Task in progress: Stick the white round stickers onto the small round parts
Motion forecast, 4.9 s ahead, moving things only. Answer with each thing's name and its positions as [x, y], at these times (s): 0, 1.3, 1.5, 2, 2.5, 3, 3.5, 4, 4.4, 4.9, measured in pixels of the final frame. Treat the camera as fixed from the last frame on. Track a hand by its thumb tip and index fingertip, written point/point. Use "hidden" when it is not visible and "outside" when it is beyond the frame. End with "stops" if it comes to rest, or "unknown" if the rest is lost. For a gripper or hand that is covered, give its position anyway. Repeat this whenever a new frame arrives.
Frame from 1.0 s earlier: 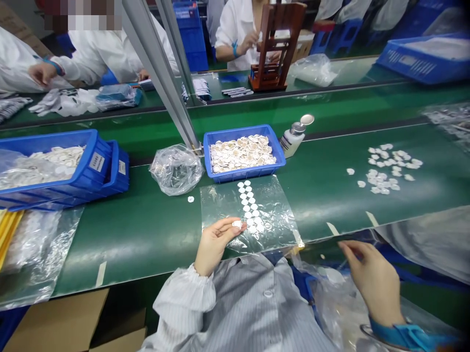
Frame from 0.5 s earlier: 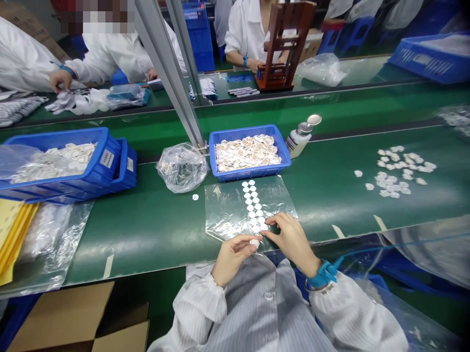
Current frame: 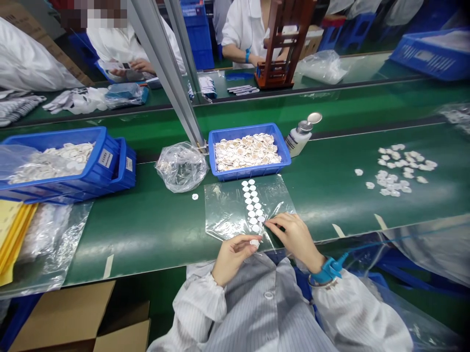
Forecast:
small white round part: [255, 242] [236, 229] [235, 243] [249, 252] [249, 257] [249, 260] [249, 260] [251, 250] [251, 246] [248, 242]
white round sticker: [266, 224] [267, 237] [268, 242] [243, 260] [246, 263] [247, 266] [249, 265] [251, 253] [250, 248] [248, 244]
left hand: [260, 246]/[259, 241] [236, 235]/[250, 215] [246, 254]/[248, 227] [259, 267]/[259, 237] [261, 279]/[265, 239] [265, 283]/[265, 243] [269, 285]/[266, 242] [262, 265]/[262, 236] [262, 261]/[260, 231] [254, 246]/[258, 230]
right hand: [268, 222]/[267, 226] [243, 240]/[245, 238] [273, 242]/[271, 232] [255, 261]/[255, 250] [257, 264]/[254, 252] [256, 262]/[255, 254] [258, 263]/[256, 254] [258, 251]/[258, 249] [260, 246]/[259, 245] [253, 251]/[256, 239]

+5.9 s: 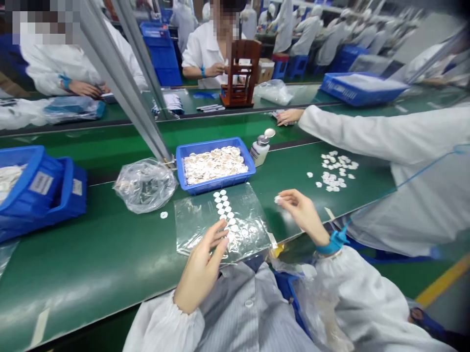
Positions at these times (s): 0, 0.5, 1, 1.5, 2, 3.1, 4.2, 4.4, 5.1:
small white round part: [278, 199] [316, 195] stops
white round sticker: [278, 199] [316, 195] stops
small white round part: hidden hidden hidden hidden hidden [212, 238] [210, 252] [212, 254] [216, 254]
left hand: [227, 238]/[225, 220] [208, 174]/[211, 174] [224, 164]/[220, 163] [226, 168]/[223, 166] [221, 159]/[220, 163] [213, 239]/[218, 224] [218, 261]/[215, 243] [218, 260]/[216, 243] [223, 262]/[220, 244]

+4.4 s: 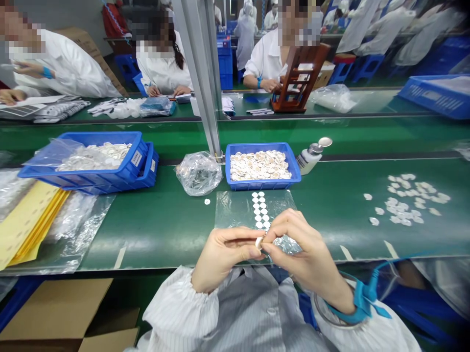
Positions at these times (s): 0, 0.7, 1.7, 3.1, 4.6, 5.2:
small white round part: [259, 243] [263, 245] [247, 227] [248, 233] [248, 235] [249, 211]
white round sticker: hidden hidden [270, 230] [270, 230] [268, 232] [254, 235]
small tan backing paper: hidden [267, 246] [356, 254] [344, 246] hidden hidden
left hand: [266, 251]/[264, 235] [269, 254]/[268, 237] [249, 227]/[249, 220] [246, 232]/[248, 228] [246, 235]/[248, 230] [245, 210]/[247, 205]
right hand: [264, 238]/[269, 246] [269, 240]/[270, 245] [357, 255]/[364, 255] [344, 256]/[342, 249] [268, 234]/[267, 239] [256, 234]/[259, 232]

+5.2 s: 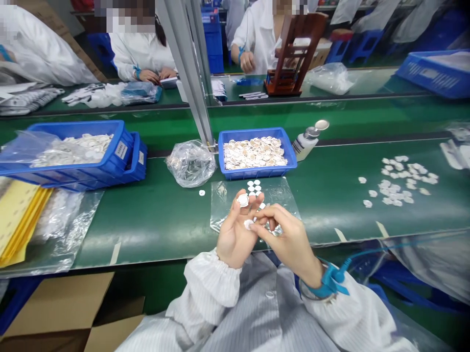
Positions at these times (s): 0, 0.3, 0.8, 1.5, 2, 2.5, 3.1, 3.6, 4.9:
small white round part: [243, 200] [235, 198] [228, 209] [246, 227] [245, 220] [253, 224] [249, 225] [254, 226] [254, 248]
white round sticker: [249, 224] [251, 223] [252, 227] [251, 231] [254, 224] [260, 225] [251, 227] [255, 226] [257, 250]
left hand: [239, 199]/[241, 194] [232, 196]/[232, 189] [216, 201]/[229, 197] [247, 231]/[248, 214] [239, 223]/[242, 216] [248, 226]/[248, 210] [248, 231]/[251, 212] [251, 231]/[251, 212] [243, 261]/[248, 218]
right hand: [252, 223]/[254, 220] [249, 228]/[252, 219] [254, 230]/[255, 224] [256, 235]/[256, 227] [251, 221]/[255, 223] [256, 222]/[260, 221] [254, 225]/[255, 220] [255, 225]/[258, 224] [258, 245]/[260, 239]

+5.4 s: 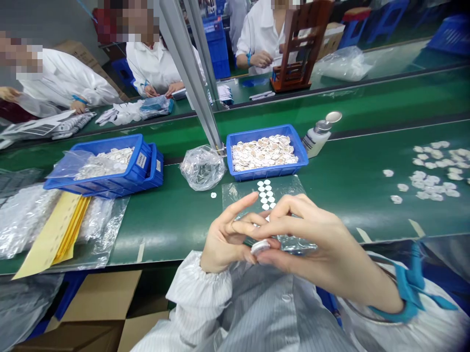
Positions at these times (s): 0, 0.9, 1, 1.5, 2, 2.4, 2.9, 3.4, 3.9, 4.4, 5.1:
small white round part: [260, 247] [366, 196] [364, 193] [389, 195] stops
white round sticker: [260, 248] [366, 196] [364, 193] [389, 195] stops
small white round part: hidden hidden hidden hidden hidden hidden [277, 186] [266, 198] [267, 195] [257, 202] [259, 210]
left hand: [257, 257]/[255, 196] [256, 208]/[254, 199] [254, 208]/[253, 200] [244, 209]/[243, 204] [262, 153]/[260, 151] [264, 150]/[263, 149] [277, 180]/[279, 173] [272, 193]/[270, 182] [265, 193]/[268, 185] [260, 203]/[263, 194] [266, 217]/[264, 202]
right hand: [259, 249]/[256, 243] [376, 188]/[377, 184] [374, 185]/[375, 181] [354, 190]/[351, 198] [302, 196]/[305, 188] [311, 190]/[312, 183] [277, 191]/[274, 181] [269, 202]/[266, 195] [269, 192]/[268, 194] [263, 201]/[268, 202] [267, 210]/[263, 211]

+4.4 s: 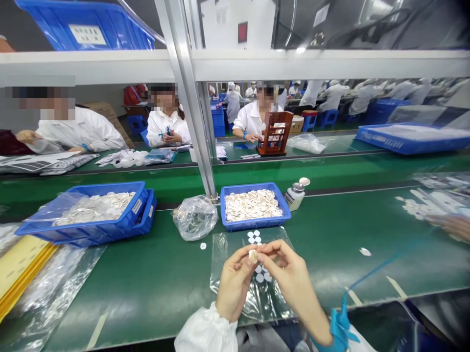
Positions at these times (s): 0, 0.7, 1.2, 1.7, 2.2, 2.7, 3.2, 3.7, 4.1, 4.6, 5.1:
small white round part: [253, 256] [255, 265] [257, 269] [260, 268] [246, 260] [244, 277] [249, 284] [244, 280] [242, 252] [237, 248] [245, 264]
white round sticker: hidden hidden hidden hidden [269, 276] [269, 276] [269, 277] [274, 269] [246, 284] [244, 274] [258, 279]
small tan backing paper: hidden hidden hidden [263, 271] [320, 273] [349, 290] hidden hidden hidden hidden hidden
left hand: [255, 257]/[257, 248] [262, 272]/[259, 256] [265, 277]/[262, 260] [266, 272]/[265, 258] [242, 263]/[244, 253] [242, 277]/[245, 271] [247, 281]/[250, 277] [243, 275]/[247, 272] [237, 247]/[243, 243] [229, 245]/[235, 238] [238, 262]/[248, 250]
right hand: [258, 255]/[262, 256] [262, 264]/[258, 266] [263, 267]/[263, 272] [268, 263]/[269, 270] [324, 280]/[328, 282] [345, 301]/[348, 301] [269, 277]/[273, 274] [274, 269]/[272, 277] [250, 276]/[252, 275] [246, 278]/[247, 271] [263, 283]/[264, 272]

